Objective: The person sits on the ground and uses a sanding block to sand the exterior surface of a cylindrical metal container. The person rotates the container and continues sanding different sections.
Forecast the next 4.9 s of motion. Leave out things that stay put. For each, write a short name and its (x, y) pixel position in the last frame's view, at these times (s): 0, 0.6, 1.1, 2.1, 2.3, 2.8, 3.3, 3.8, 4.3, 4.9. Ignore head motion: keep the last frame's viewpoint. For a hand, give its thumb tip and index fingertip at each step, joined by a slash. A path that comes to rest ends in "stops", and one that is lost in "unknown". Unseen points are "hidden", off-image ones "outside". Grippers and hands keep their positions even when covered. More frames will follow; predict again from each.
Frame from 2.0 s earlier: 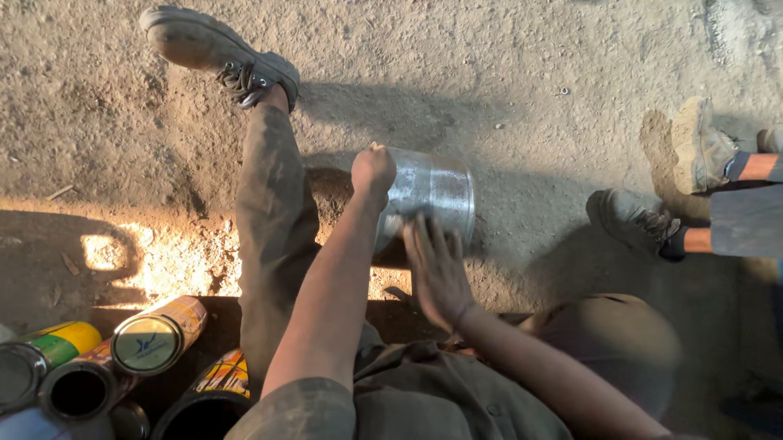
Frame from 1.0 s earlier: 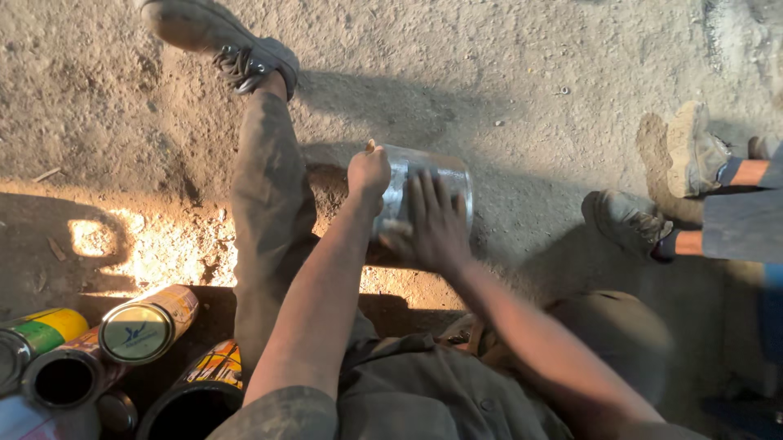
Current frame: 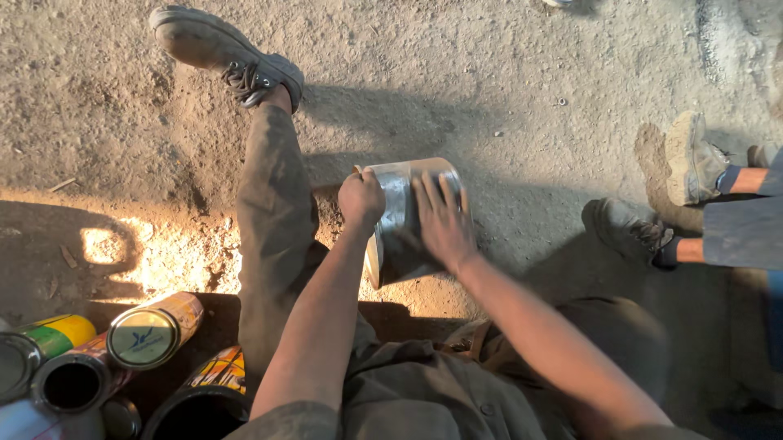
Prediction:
right hand: (393, 232)/(419, 179) (401, 278)/(425, 221) (398, 260)/(424, 202) (394, 248)/(418, 187) (401, 276)/(420, 216) (404, 285)/(423, 226) (402, 293)/(422, 235) (409, 292)/(425, 233) (404, 281)/(427, 223) (406, 289)/(428, 231)

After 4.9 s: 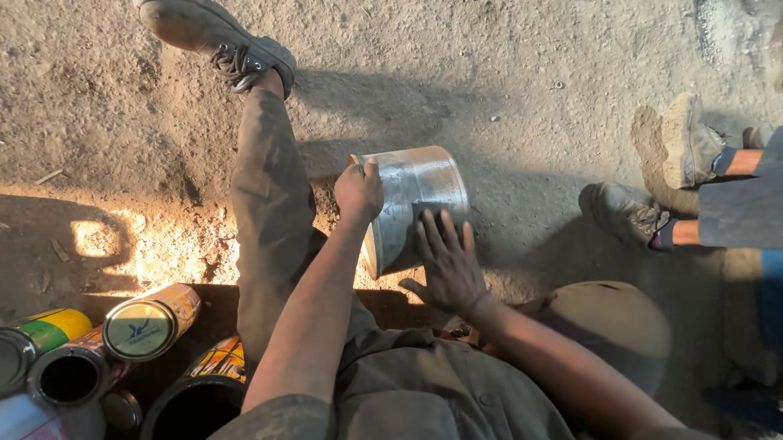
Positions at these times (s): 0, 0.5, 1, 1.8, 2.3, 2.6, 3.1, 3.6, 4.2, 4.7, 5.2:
cylindrical metal container: (414, 209) (408, 216) (415, 209) (396, 222) (394, 225) (395, 229) (397, 229) (410, 218) (409, 220) (409, 220) (410, 242)
dark flat sanding block: hidden hidden hidden hidden hidden hidden hidden (464, 205) (422, 98) stops
left hand: (371, 157)/(366, 176) (371, 166)/(366, 185) (382, 175)/(378, 186) (370, 178)/(373, 201) (368, 180)/(372, 202) (367, 181)/(368, 201) (369, 182)/(365, 191) (378, 168)/(376, 179) (374, 171)/(380, 186) (375, 173)/(369, 184) (393, 194)/(378, 183)
right hand: (401, 281)/(422, 222) (411, 201)/(427, 165) (440, 216)/(447, 188) (400, 244)/(424, 196) (405, 239)/(414, 211) (446, 200)/(442, 196) (462, 202)/(469, 197) (481, 192)/(481, 193) (494, 187)/(494, 183) (469, 194)/(474, 187) (427, 172)/(437, 161)

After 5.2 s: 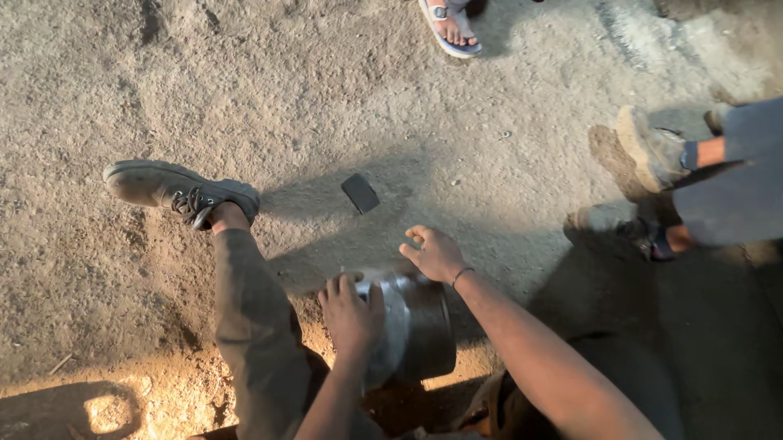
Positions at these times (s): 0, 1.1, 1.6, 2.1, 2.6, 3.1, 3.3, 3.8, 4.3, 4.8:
cylindrical metal container: (401, 328) (385, 309) (410, 289) (410, 296) (406, 309) (413, 307) (407, 306) (406, 299) stops
dark flat sanding block: (360, 193) (352, 183) (430, 204) (445, 279) (438, 302) (418, 296) (411, 293) (408, 274) (391, 271) (368, 303)
left hand: (372, 285)/(356, 278) (367, 309)/(360, 307) (380, 267)/(375, 266) (378, 269)/(373, 267) (374, 280)/(369, 280) (355, 259)/(354, 264) (357, 266)/(366, 277) (357, 257)/(363, 266) (358, 248)/(360, 251) (348, 250)/(355, 255)
right hand: (403, 249)/(412, 234) (349, 222)/(366, 206) (411, 249)/(422, 225) (445, 284)/(441, 252) (425, 300)/(427, 279) (431, 282)/(430, 259) (423, 276)/(424, 255) (421, 259)/(422, 240) (415, 255)/(411, 240) (409, 279)/(397, 263)

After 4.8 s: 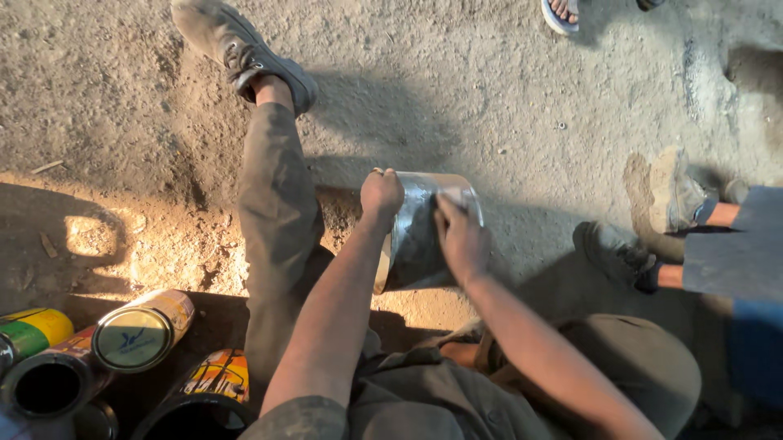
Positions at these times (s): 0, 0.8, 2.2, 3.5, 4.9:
dark flat sanding block: (450, 200) (444, 178) (447, 224) (442, 225) (439, 198)
left hand: (389, 167)/(389, 176) (389, 170)/(389, 180) (388, 168)/(387, 180) (385, 178)/(377, 190) (393, 174)/(388, 189)
right hand: (445, 212)/(437, 194) (431, 183)/(432, 173) (448, 238)/(432, 217) (428, 238)/(419, 219) (413, 227)/(431, 187)

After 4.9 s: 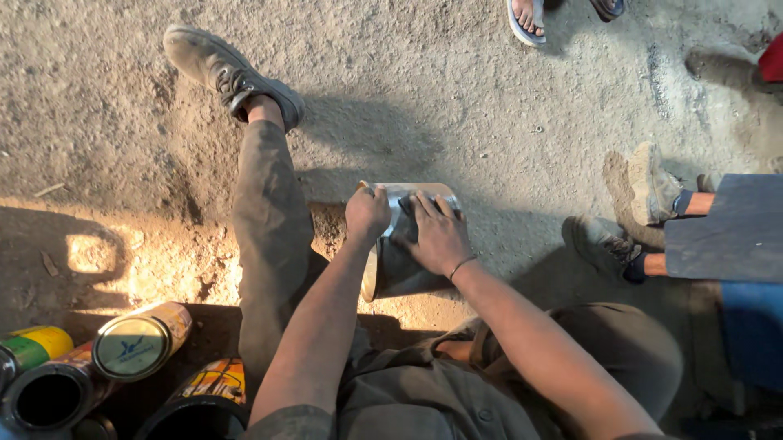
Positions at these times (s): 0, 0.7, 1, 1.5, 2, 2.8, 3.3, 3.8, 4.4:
dark flat sanding block: (427, 207) (429, 238) (423, 194) (433, 192) (429, 190) (434, 208) (438, 195) (443, 198) (402, 252)
left hand: (380, 184)/(377, 200) (380, 179)/(378, 195) (381, 182)/(379, 197) (379, 179)/(378, 189) (358, 193)/(371, 197) (355, 192)/(364, 197) (349, 194)/(362, 201) (350, 191)/(362, 197) (355, 192)/(364, 197)
right hand: (403, 236)/(418, 196) (393, 289)/(419, 231) (393, 226)/(416, 184) (405, 213)/(428, 178) (401, 214)/(427, 178) (412, 238)/(427, 197) (410, 226)/(439, 185) (413, 227)/(440, 186) (377, 298)/(398, 238)

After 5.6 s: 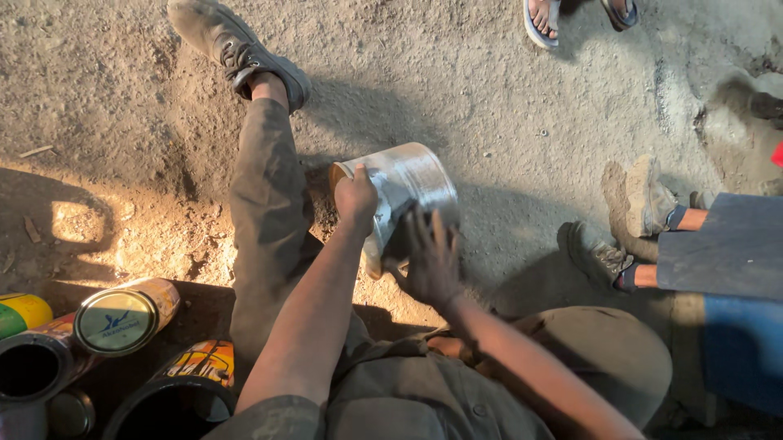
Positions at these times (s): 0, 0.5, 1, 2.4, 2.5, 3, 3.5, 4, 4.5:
dark flat sanding block: (422, 225) (437, 219) (443, 202) (442, 172) (440, 175) (438, 168) (438, 172) (439, 177) (441, 202)
left hand: (361, 162)/(365, 182) (368, 153)/(363, 172) (367, 153)/(363, 172) (370, 148)/(361, 164) (366, 145)/(360, 161) (369, 149)/(360, 164) (371, 154)/(363, 170) stops
right hand: (383, 258)/(412, 209) (402, 255)/(431, 208) (409, 239)/(433, 189) (415, 195)/(440, 160) (412, 202)/(438, 162) (417, 192)/(440, 158) (416, 193)/(439, 161) (415, 207)/(441, 166) (412, 236)/(442, 193)

